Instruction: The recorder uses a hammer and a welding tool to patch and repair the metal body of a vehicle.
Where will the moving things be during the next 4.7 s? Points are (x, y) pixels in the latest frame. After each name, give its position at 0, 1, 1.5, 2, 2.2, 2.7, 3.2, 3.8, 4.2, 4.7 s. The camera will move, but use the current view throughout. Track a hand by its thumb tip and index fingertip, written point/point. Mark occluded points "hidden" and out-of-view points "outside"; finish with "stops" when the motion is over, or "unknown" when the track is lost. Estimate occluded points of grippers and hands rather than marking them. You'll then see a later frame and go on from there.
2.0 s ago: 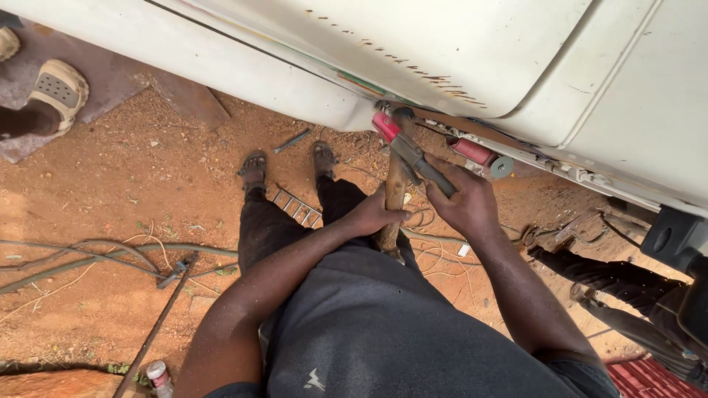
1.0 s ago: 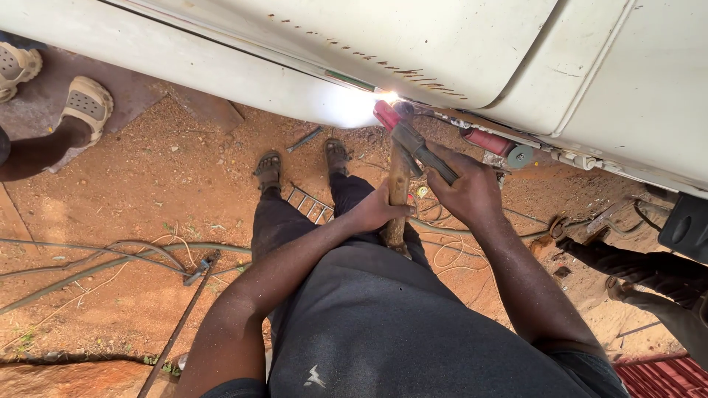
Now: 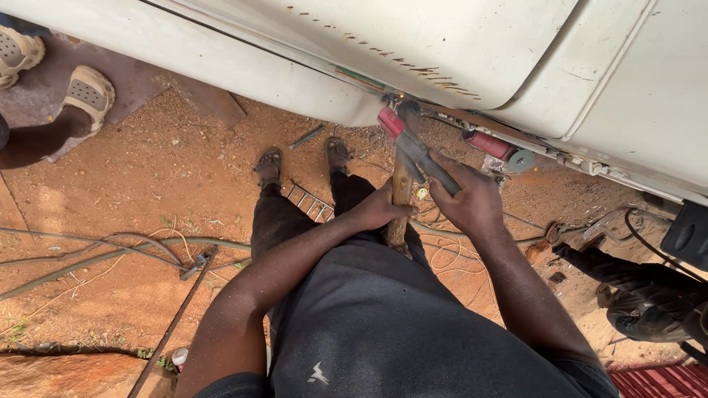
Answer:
red-tipped welding electrode holder: (415, 150) (413, 160) (413, 156) (426, 152) (431, 150) (430, 143) (433, 139) (418, 147) (408, 144) (416, 164)
right hand: (431, 184)/(435, 152) (433, 190)/(433, 158) (431, 189)/(438, 158) (439, 188)/(450, 162) (444, 185)/(455, 161) (443, 177)/(455, 153) (449, 171)/(459, 149) (424, 186)/(433, 147) (412, 187)/(426, 148) (435, 200)/(444, 172)

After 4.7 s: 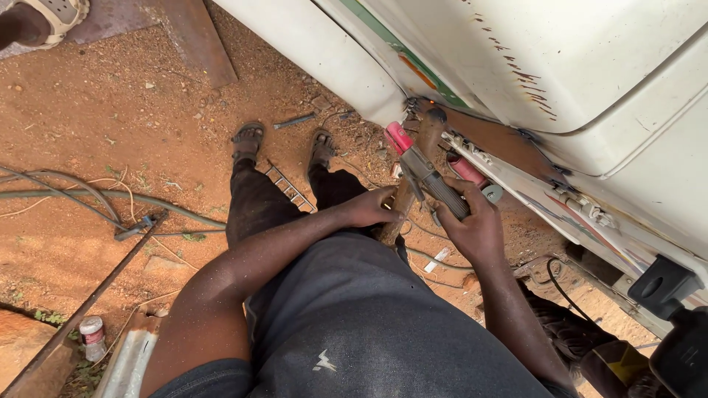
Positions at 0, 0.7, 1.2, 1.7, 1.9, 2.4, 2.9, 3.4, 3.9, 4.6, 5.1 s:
red-tipped welding electrode holder: (423, 170) (404, 176) (426, 162) (443, 153) (445, 151) (447, 158) (443, 153) (447, 151) (448, 152) (440, 156) (447, 153)
left hand: (403, 219)/(401, 196) (411, 207)/(406, 197) stops
right hand: (438, 206)/(449, 181) (418, 211)/(428, 184) (433, 199)/(445, 172) (454, 190)/(465, 165) (458, 186)/(472, 166) (460, 192)/(472, 170) (457, 187)/(467, 160) stops

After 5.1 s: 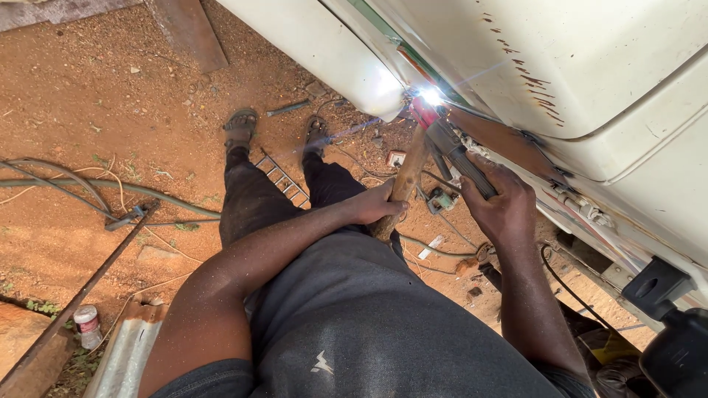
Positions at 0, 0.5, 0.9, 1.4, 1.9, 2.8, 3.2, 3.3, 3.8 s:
wooden-handled hammer: (405, 181) (406, 179) (403, 174) (405, 151) (417, 170) (414, 175) stops
red-tipped welding electrode holder: (450, 147) (439, 157) (435, 161) (457, 202) (480, 204) (487, 233) (486, 236) (484, 232) (483, 208)
left hand: (407, 206)/(403, 184) (408, 203)/(402, 181) (413, 198)/(403, 182) (413, 188)/(404, 166) (424, 189)/(409, 173) (423, 191)/(410, 176) (421, 198)/(408, 180) (423, 199)/(413, 184) (427, 186)/(421, 186)
right hand: (462, 181)/(472, 155) (456, 190)/(465, 164) (454, 200)/(462, 171) (480, 233)/(489, 212) (488, 239)/(506, 222) (488, 269)/(511, 256) (492, 269)/(511, 253) (492, 265)/(510, 248) (491, 242)/(511, 224)

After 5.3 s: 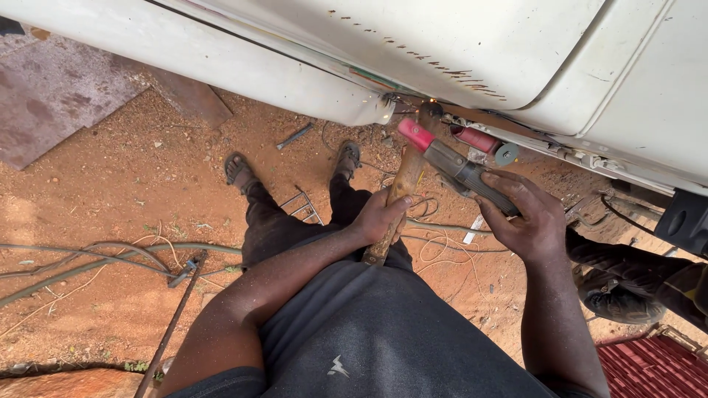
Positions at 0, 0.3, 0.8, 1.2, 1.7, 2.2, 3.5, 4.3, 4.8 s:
red-tipped welding electrode holder: (456, 167) (457, 161) (461, 151) (461, 151) (460, 152) (453, 158) (457, 190) (491, 225) (477, 257)
left hand: (409, 196)/(409, 201) (408, 197)/(410, 200) (406, 197)/(407, 199) (405, 197)/(406, 197) (404, 198)/(405, 200) (403, 197)/(402, 200) stops
right hand: (477, 197)/(490, 176) (476, 194)/(491, 170) (479, 186)/(495, 162) (479, 188)/(495, 164) (476, 188)/(492, 167) (472, 195)/(487, 172) (477, 223)/(494, 202) (495, 260)/(517, 245) (476, 294)/(500, 280)

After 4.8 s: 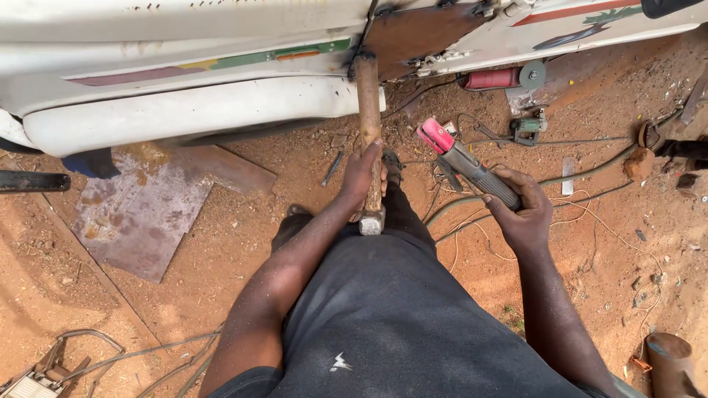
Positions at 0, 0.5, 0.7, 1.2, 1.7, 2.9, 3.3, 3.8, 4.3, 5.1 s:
wooden-handled hammer: (371, 146) (342, 181) (324, 194) (313, 198) (287, 195) (357, 237) (373, 130) (392, 119) (392, 99) (389, 107)
red-tipped welding electrode holder: (466, 165) (386, 154) (361, 167) (354, 192) (304, 200) (232, 220) (239, 218) stops
left hand: (378, 144)/(380, 157) (362, 191)/(367, 191) (342, 203)/(348, 201) (331, 196)/(332, 201) (295, 191)/(309, 203) (244, 225)/(247, 220) (248, 228)/(250, 226) stops
right hand: (485, 198)/(500, 173) (406, 184)/(394, 170) (385, 184)/(371, 174) (378, 211)/(369, 186) (322, 255)/(311, 258) (316, 208)/(326, 194) (362, 124)/(380, 117) (381, 102)/(387, 99) (377, 88)/(391, 88) (374, 81)/(396, 75)

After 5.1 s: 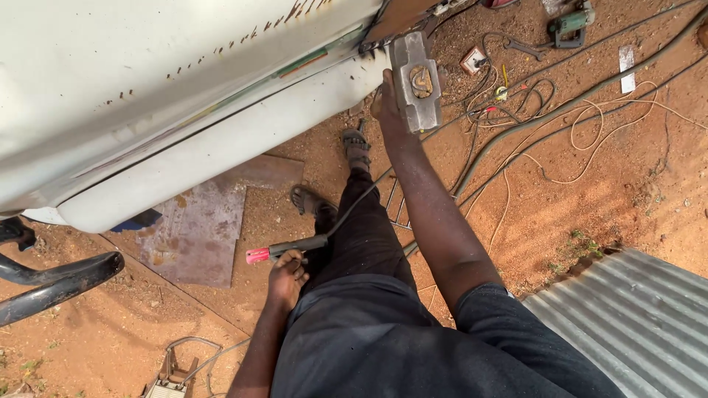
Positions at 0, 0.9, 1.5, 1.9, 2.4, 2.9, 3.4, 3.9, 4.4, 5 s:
wooden-handled hammer: (409, 91) (404, 75) (402, 57) (411, 89) (405, 73) (382, 152) (377, 262) (396, 283) (401, 288) (55, 40)
red-tipped welding electrode holder: (287, 248) (286, 238) (287, 237) (293, 247) (286, 255) (287, 247) (314, 230) (355, 224) (486, 171) (487, 220)
left hand: (298, 255)/(299, 253) (299, 254)/(299, 251) (300, 255)/(300, 254) (303, 256)/(302, 256) (297, 258)/(296, 257) (303, 259)/(303, 258) (338, 249)/(350, 246) (371, 268)/(369, 256) (368, 320)/(365, 311) outside
right hand: (383, 66)/(408, 50) (377, 70)/(404, 50) (374, 61)/(407, 38) (380, 78)/(404, 56) (382, 66)/(407, 50) (356, 149)/(379, 130) (359, 274)/(356, 259) (376, 251)/(374, 209) (478, 212)/(483, 187) (478, 245)/(485, 232)

